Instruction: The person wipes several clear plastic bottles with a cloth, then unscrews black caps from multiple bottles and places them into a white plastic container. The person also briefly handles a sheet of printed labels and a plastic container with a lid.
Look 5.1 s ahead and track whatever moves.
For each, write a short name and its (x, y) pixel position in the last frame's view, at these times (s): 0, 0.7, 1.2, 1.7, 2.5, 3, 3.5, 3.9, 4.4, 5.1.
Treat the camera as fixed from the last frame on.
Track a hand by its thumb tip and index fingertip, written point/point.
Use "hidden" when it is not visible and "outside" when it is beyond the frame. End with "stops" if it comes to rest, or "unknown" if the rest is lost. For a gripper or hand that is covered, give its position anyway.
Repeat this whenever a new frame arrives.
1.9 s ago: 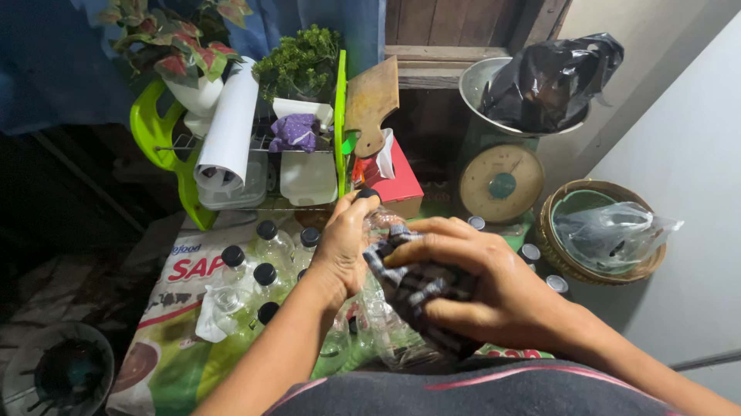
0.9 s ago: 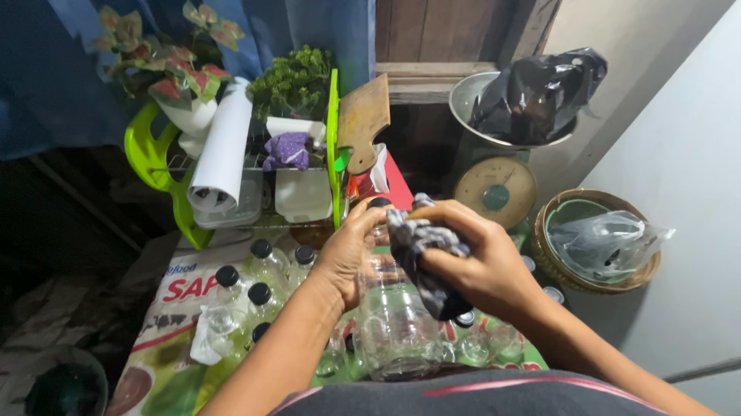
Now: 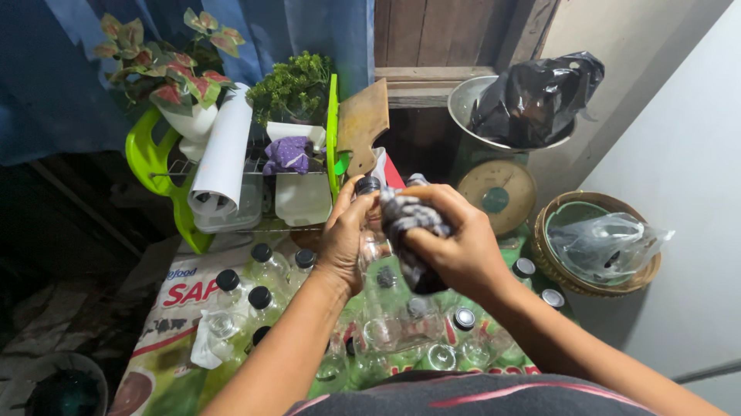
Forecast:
checkered cloth: (412, 240) (449, 235) (454, 239) (428, 248) (431, 252) (450, 249) (445, 236) (447, 243) (423, 238) (416, 292)
clear plastic bottle with black cap: (388, 263) (413, 273) (417, 273) (410, 273) (395, 266) (410, 266) (409, 259) (398, 243) (352, 215) (338, 197)
left hand: (373, 195)/(375, 177) (394, 204)/(389, 185) (419, 208)/(414, 191) (389, 205)/(398, 192) (375, 199)/(379, 196) (393, 200)/(399, 204) (411, 174)/(415, 189) (356, 154)/(377, 171) (294, 163)/(334, 175) (289, 135)/(292, 140)
right hand: (412, 232)/(406, 198) (448, 217)/(434, 203) (457, 213)/(436, 205) (431, 249)/(419, 212) (424, 248)/(421, 216) (456, 228)/(435, 220) (441, 233)/(438, 197) (447, 232)/(429, 212) (427, 252)/(419, 201) (412, 288)/(401, 259)

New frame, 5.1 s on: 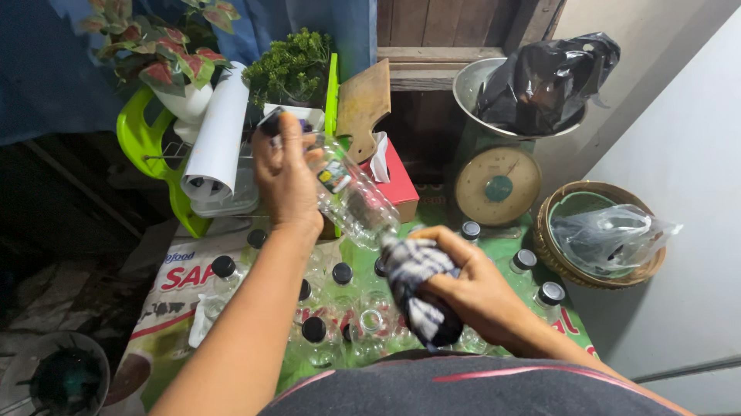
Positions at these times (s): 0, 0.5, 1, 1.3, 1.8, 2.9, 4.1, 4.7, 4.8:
checkered cloth: (419, 283) (389, 331) (385, 343) (378, 323) (345, 301) (355, 285) (340, 196) (230, 136) (229, 120)
clear plastic bottle with black cap: (339, 185) (399, 216) (429, 224) (423, 212) (415, 198) (411, 251) (410, 240) stops
left hand: (288, 119)/(292, 125) (414, 185)/(398, 160) (454, 237)/(422, 181) (448, 232)/(404, 182) (355, 216)/(397, 241) (358, 276)/(357, 277) (279, 234)/(295, 233) (242, 209)/(257, 213) (235, 210)/(248, 209)
right hand: (415, 279)/(405, 249) (443, 356)/(382, 293) (419, 228)/(420, 186) (423, 214)/(421, 181) (425, 187)/(429, 167) (409, 251)/(405, 226) (348, 169)/(335, 160) (295, 122)/(318, 106) (298, 133)/(324, 107)

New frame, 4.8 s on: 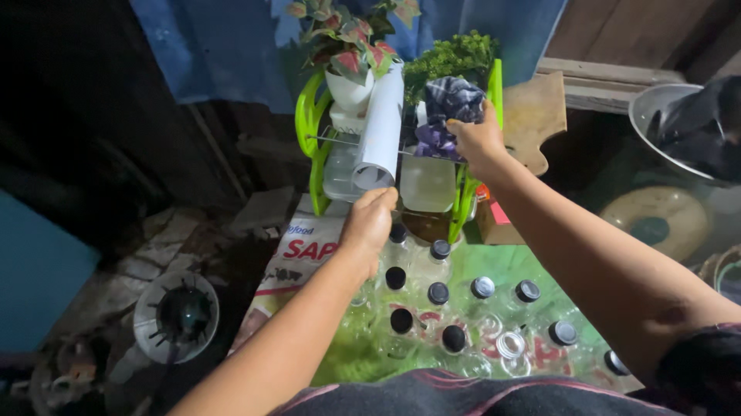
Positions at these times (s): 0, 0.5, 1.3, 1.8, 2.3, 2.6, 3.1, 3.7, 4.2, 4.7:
sheet of printed labels: (382, 127) (382, 127) (382, 127) (382, 127) (371, 121) (378, 120) (390, 167) (411, 195) (488, 261) (494, 230)
left hand: (393, 192)/(398, 192) (399, 184)/(404, 188) (394, 186)/(396, 183) (413, 185)/(411, 188) (371, 184)/(326, 159) (370, 178)/(359, 159) (385, 189)/(378, 180) (371, 244)/(389, 193) (383, 256)/(459, 261) (392, 215)/(421, 206)
right hand: (449, 126)/(478, 104) (448, 175)/(446, 170) (420, 177)/(415, 180) (454, 189)/(448, 193) (396, 145)/(392, 166) (376, 147)/(368, 155) (385, 234)/(377, 231) (444, 216)/(420, 212) (582, 197)/(549, 188) (556, 190)/(505, 196)

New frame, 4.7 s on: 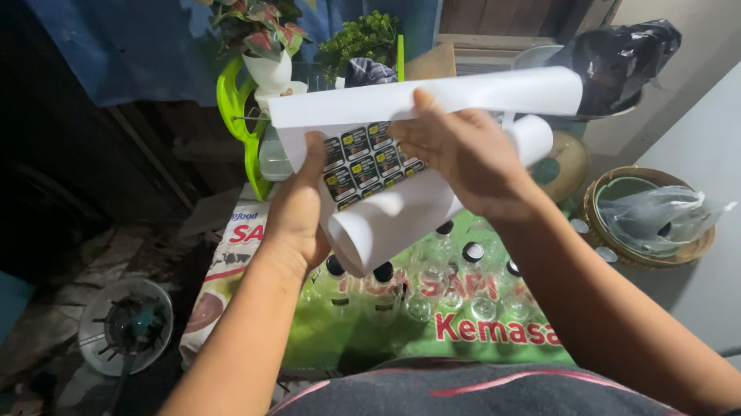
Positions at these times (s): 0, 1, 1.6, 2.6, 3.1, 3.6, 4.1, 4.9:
sheet of printed labels: (405, 156) (375, 161) (375, 156) (388, 159) (386, 158) (368, 164) (353, 177) (366, 192)
left hand: (315, 138)/(342, 137) (227, 156)/(267, 138) (249, 160)/(284, 143) (256, 144)/(287, 132) (228, 164)/(237, 157) (213, 168)/(216, 161) (201, 159)/(205, 152) (229, 141)/(232, 132)
right hand: (426, 96)/(398, 114) (501, 206)/(522, 168) (514, 208)/(503, 195) (491, 214)/(473, 202) (478, 209)/(463, 199) (470, 215)/(457, 203) (458, 229)/(450, 222) (410, 237)/(407, 217)

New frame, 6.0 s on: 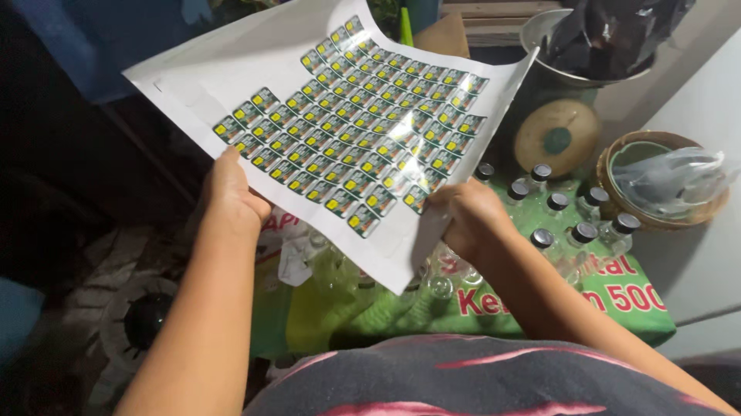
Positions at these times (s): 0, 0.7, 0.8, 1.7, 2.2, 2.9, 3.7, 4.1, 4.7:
sheet of printed labels: (342, 133) (213, 228) (209, 243) (194, 265) (220, 274) (230, 277) (236, 277) (242, 280) (272, 291)
uncapped clear plastic bottle: hidden (356, 260) (356, 260) (356, 260) (356, 260) (356, 260) (334, 250) (316, 262) (317, 261)
left hand: (236, 144)/(255, 136) (62, 224)/(72, 220) (61, 229)/(65, 233) (94, 215)/(93, 215) (148, 210)/(145, 212) (186, 215)/(188, 216) (196, 209)/(202, 210) (200, 215)/(206, 216) (173, 313)/(168, 316)
right hand: (432, 195)/(427, 177) (333, 236)/(333, 235) (312, 249)/(311, 245) (277, 299)/(274, 309) (283, 306)/(286, 317) (299, 276)/(322, 270) (292, 229)/(298, 211) (283, 249)/(287, 222) (291, 245)/(289, 224)

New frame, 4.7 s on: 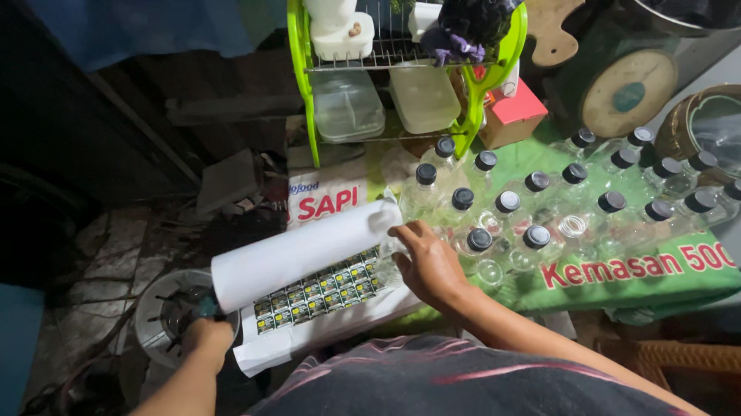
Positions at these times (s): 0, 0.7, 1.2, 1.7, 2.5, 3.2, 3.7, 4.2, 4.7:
left hand: (222, 323)/(215, 326) (275, 213)/(269, 201) (323, 189)/(317, 170) (437, 140)/(409, 112) (418, 120)/(400, 127) (399, 116)/(393, 127) (390, 121)/(385, 132) (387, 123)/(382, 132) (384, 124)/(381, 133)
right hand: (396, 257)/(391, 232) (390, 263)/(394, 226) (400, 222)/(414, 190) (466, 131)/(481, 95) (450, 116)/(456, 118) (444, 121)/(435, 133) (447, 113)/(439, 122) (446, 103)/(438, 112) (449, 95)/(439, 94)

